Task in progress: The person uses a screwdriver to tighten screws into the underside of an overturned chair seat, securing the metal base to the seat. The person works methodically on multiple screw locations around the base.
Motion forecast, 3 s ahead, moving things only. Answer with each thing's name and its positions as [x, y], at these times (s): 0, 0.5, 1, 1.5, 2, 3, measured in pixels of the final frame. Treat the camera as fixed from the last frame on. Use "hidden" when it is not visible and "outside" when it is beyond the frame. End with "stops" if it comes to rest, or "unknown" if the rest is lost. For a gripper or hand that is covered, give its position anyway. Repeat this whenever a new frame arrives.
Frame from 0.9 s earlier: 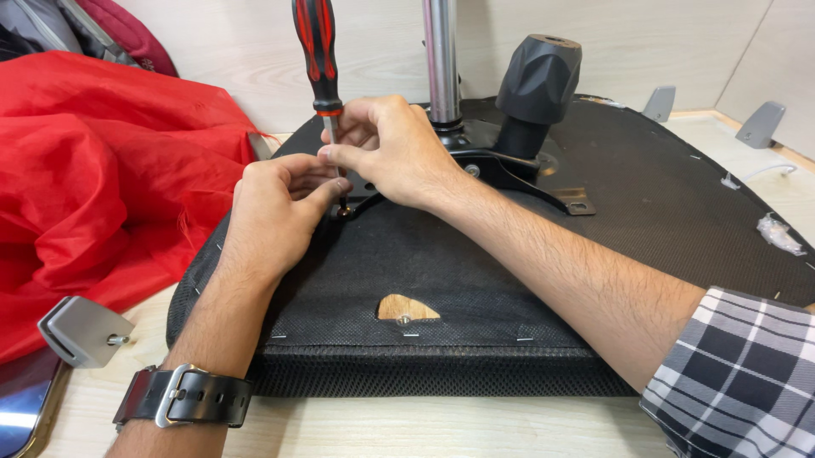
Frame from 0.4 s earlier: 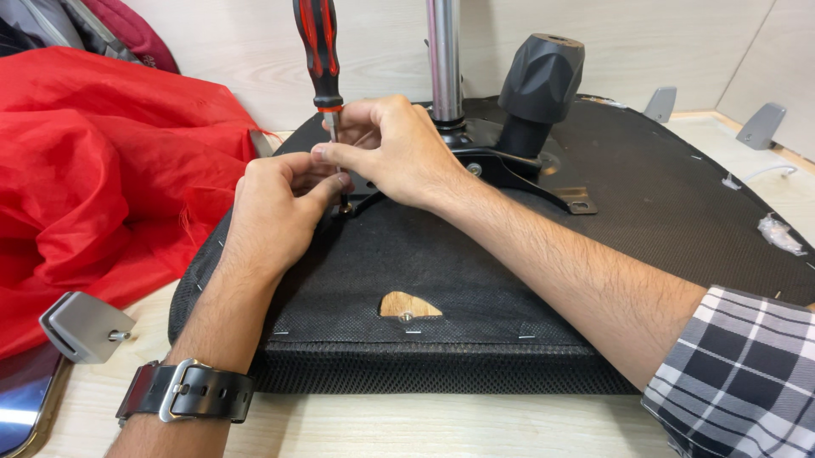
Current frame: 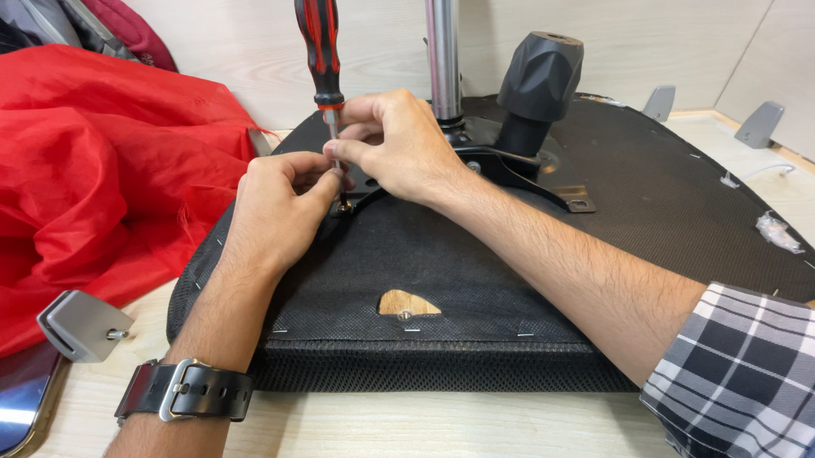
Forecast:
red and black screwdriver: [329, 88] [313, 92] [316, 88] [322, 86] [317, 85] [329, 85]

